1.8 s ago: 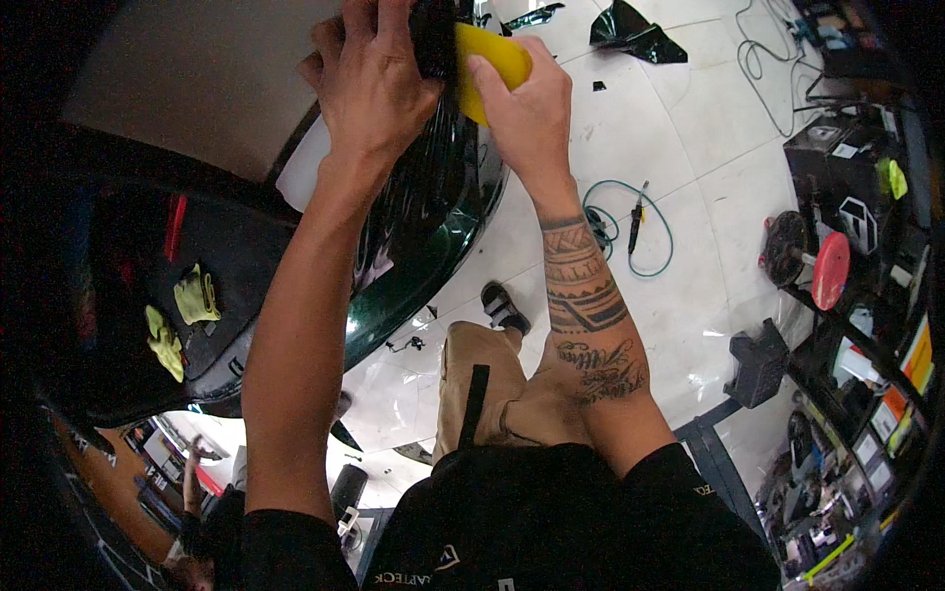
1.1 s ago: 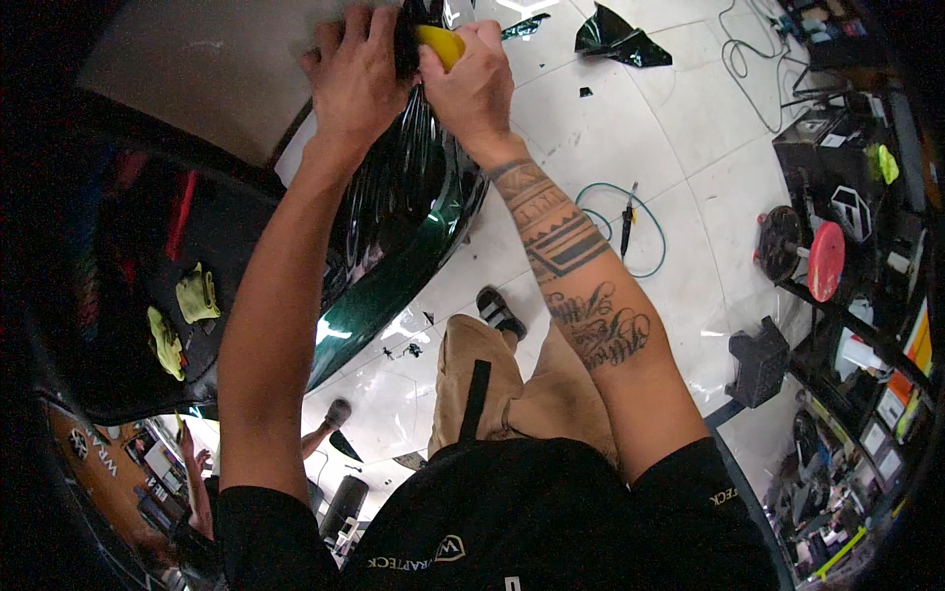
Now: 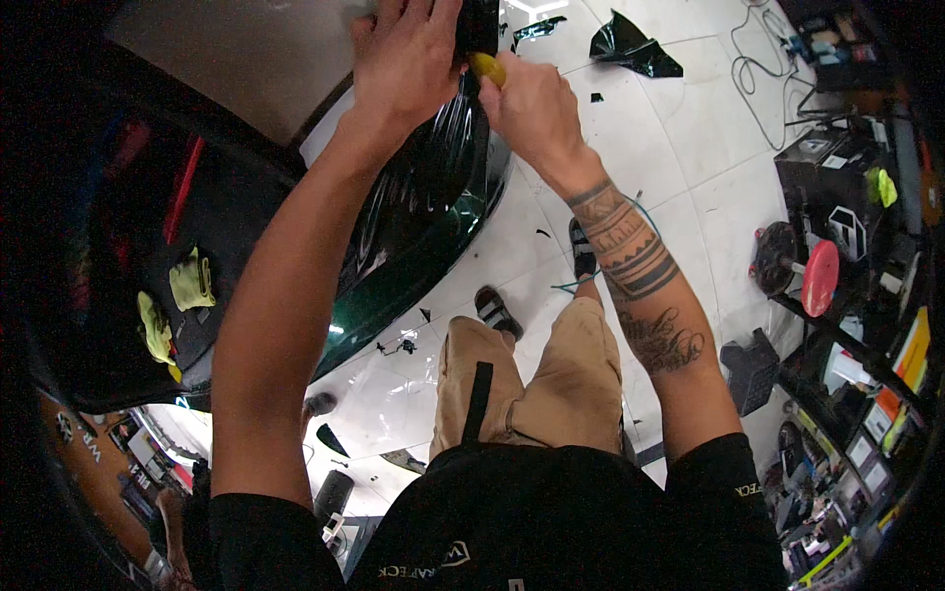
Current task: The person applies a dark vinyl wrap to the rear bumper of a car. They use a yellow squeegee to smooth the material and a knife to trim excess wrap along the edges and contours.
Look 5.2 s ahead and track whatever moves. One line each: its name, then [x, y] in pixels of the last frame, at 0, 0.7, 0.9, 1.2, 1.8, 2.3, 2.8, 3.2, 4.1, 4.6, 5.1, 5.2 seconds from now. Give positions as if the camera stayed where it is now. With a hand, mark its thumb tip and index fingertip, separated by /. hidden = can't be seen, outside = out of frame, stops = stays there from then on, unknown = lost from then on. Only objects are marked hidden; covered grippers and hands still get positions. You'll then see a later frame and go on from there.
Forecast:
yellow squeegee: [489, 69] [467, 236] [500, 142] [488, 192] hidden hidden hidden hidden hidden hidden hidden hidden
slim metal knife: hidden hidden hidden hidden hidden [795, 121] [472, 143] [448, 130] [464, 103] [476, 84] [324, 211] [308, 241]
dark green vinyl wrap sheet: [431, 165] [430, 149] [425, 170] [422, 119] [422, 119] [422, 119] [422, 119] [422, 119] [422, 119] hidden hidden hidden
left hand: [449, 56]/outside [461, 47]/outside [448, 51]/[445, 2] [488, 104]/[456, 19] [501, 497]/[510, 477] [477, 354]/[471, 342] [394, 227]/[348, 190] [357, 211]/[327, 185] [394, 155]/[384, 144] [355, 395]/[348, 385] [350, 417]/[346, 407] [346, 420]/[343, 411]
right hand: [485, 82]/[499, 76] [460, 222]/[472, 209] [483, 149]/[495, 140] [490, 165]/[489, 156] [828, 526]/[799, 540] [743, 108]/[718, 81] [464, 174]/[457, 166] [438, 165]/[437, 158] [464, 109]/[461, 103] [467, 129]/[467, 112] [316, 220]/[339, 209] [307, 253]/[327, 237]

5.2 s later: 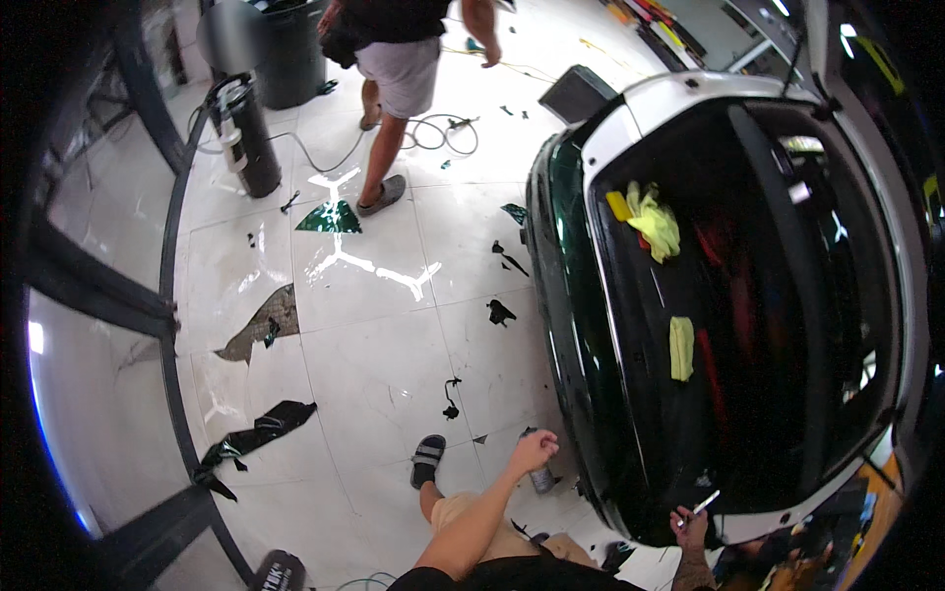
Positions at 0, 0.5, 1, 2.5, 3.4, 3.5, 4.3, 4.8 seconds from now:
slim metal knife: [701, 507] [617, 546] [599, 552] [672, 555] [688, 548] [689, 550] [713, 541] [713, 538]
left hand: [554, 447]/[554, 439] [549, 455]/[543, 447] [580, 262]/[580, 219] [702, 528]/[707, 521] [718, 527]/[717, 521] [716, 531]/[718, 525] [721, 520]/[723, 528] [723, 523]/[723, 532]
right hand: [701, 507]/[692, 507] [607, 552]/[609, 549] [594, 556]/[590, 556] [667, 561]/[665, 557] [683, 554]/[683, 550] [684, 555]/[685, 551] [709, 545]/[709, 544] [711, 541]/[711, 539]

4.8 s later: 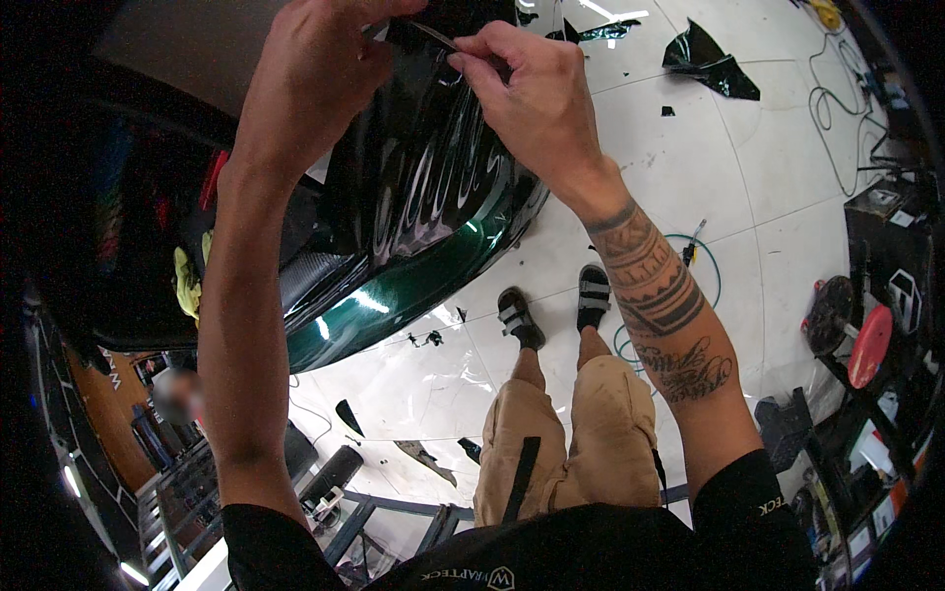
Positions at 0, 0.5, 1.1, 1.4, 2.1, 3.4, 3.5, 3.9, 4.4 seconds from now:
slim metal knife: [447, 43] [446, 91] [445, 162] [437, 192] [457, 156] [330, 318] [354, 323] [404, 367] hidden
dark green vinyl wrap sheet: [443, 133] [471, 61] [478, 105] [477, 110] [478, 105] [470, 143] stops
dark vinyl offcut: hidden [401, 151] [400, 161] [397, 175] [385, 163] hidden hidden hidden hidden
left hand: [364, 45]/[417, 1] [372, 60]/outside [362, 105]/[383, 33] [352, 157]/[365, 87] [335, 137]/[363, 96] [135, 389]/[121, 374] [189, 418]/[179, 406] [393, 472]/[387, 463] [399, 507]/[395, 502]
right hand: [457, 54]/[458, 47] [449, 110]/[458, 110] [445, 180]/[446, 180] [437, 196]/[435, 201] [462, 173]/[465, 170] [329, 324]/[331, 321] [363, 341]/[361, 334] [427, 381]/[430, 381] outside

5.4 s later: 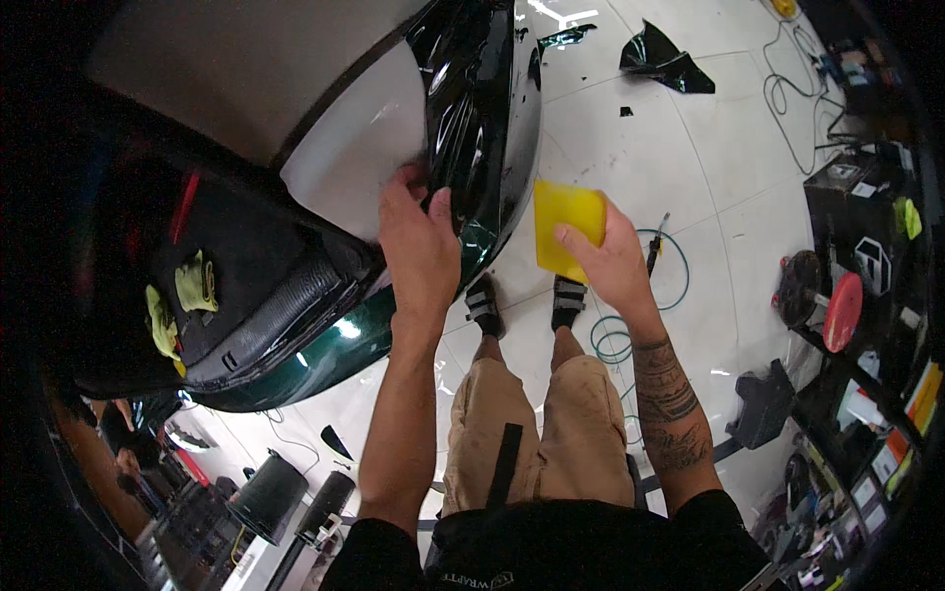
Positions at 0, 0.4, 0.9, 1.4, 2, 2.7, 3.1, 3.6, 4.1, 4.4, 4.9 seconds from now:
yellow squeegee: [567, 228] [536, 170] [524, 152] [543, 138] [507, 173] [481, 188] [498, 178] [463, 219] [472, 201] [457, 224] [447, 223]
dark green vinyl wrap sheet: [470, 133] [470, 129] [476, 120] [475, 96] [472, 118] [488, 117] [479, 113] [472, 128] [464, 143] [476, 159] [472, 167]
left hand: [443, 193]/[419, 170] [457, 178]/[436, 177] [452, 158]/[447, 150] [452, 125]/[439, 130] [433, 188]/[434, 183] [450, 180]/[448, 176] [447, 169]/[439, 176] [454, 176]/[440, 183] [416, 224]/[401, 224] [420, 230]/[411, 229] [441, 318]/[430, 272]
right hand: [558, 230]/[566, 207] [525, 171]/[541, 157] [517, 154]/[531, 146] [535, 139]/[550, 127] [499, 185]/[516, 178] [466, 186]/[481, 194] [495, 195]/[511, 186] [449, 229]/[464, 226] [471, 217]/[486, 209] [451, 226]/[465, 227] [435, 223]/[448, 224]

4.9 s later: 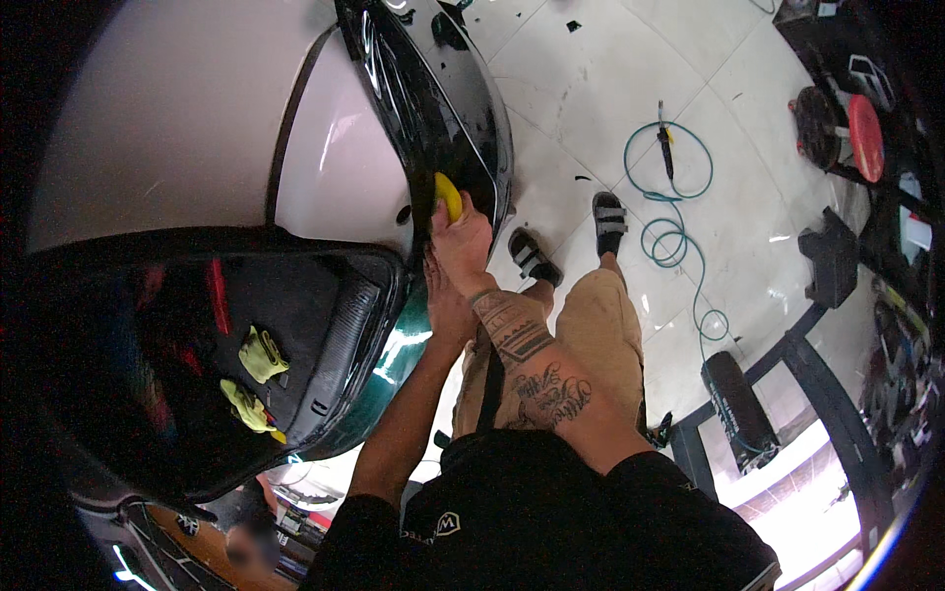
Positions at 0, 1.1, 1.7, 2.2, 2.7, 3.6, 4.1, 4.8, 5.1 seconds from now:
yellow squeegee: [447, 197] [474, 201] [473, 187] [446, 264] [424, 299] [455, 159] [445, 147] [432, 152] [434, 156]
dark green vinyl wrap sheet: [428, 126] [428, 126] [428, 126] [428, 126] [428, 126] [428, 126] [428, 126] [378, 85] [378, 89]
left hand: [483, 283]/[456, 247] [470, 264]/[460, 249] [456, 267]/[435, 228] [455, 346]/[430, 312] [505, 332]/[471, 312] [480, 242]/[447, 221] [433, 224]/[404, 200] [375, 93]/[359, 101] [361, 94]/[350, 111]
right hand: [436, 201]/[450, 197] [470, 203]/[481, 189] [467, 186]/[480, 176] [441, 258]/[446, 254] [418, 292]/[428, 298] [446, 158]/[453, 157] [432, 147]/[450, 150] [426, 152]/[441, 149] [426, 159]/[442, 155]

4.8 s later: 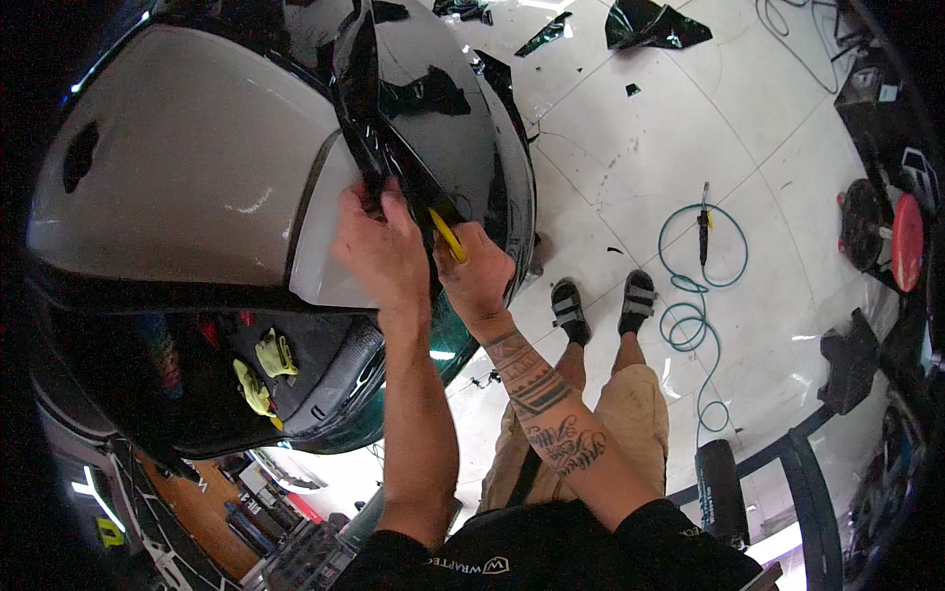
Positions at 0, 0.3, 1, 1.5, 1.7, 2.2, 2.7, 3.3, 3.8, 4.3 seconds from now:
yellow squeegee: [447, 235] [449, 239] [456, 206] [435, 208] [430, 170] [416, 145] [430, 172] [417, 138] [446, 175] [464, 224]
dark green vinyl wrap sheet: [399, 170] [397, 175] [400, 162] [392, 154] [391, 143] [383, 150] [390, 151] [376, 186] stops
left hand: [392, 183]/[378, 186] [378, 183]/[368, 195] [383, 189]/[369, 184] [377, 172]/[365, 169] [375, 178]/[366, 169] [377, 170]/[365, 161] [372, 153]/[361, 155] [466, 261]/[449, 219] [492, 251]/[448, 223] [404, 258]/[374, 228]
right hand: [441, 234]/[455, 234] [441, 239]/[456, 239] [442, 203]/[452, 201] [432, 202]/[439, 190] [417, 179]/[429, 164] [403, 154]/[428, 148] [418, 188]/[432, 170] [405, 148]/[432, 142] [436, 183]/[457, 180] [451, 219]/[466, 217]

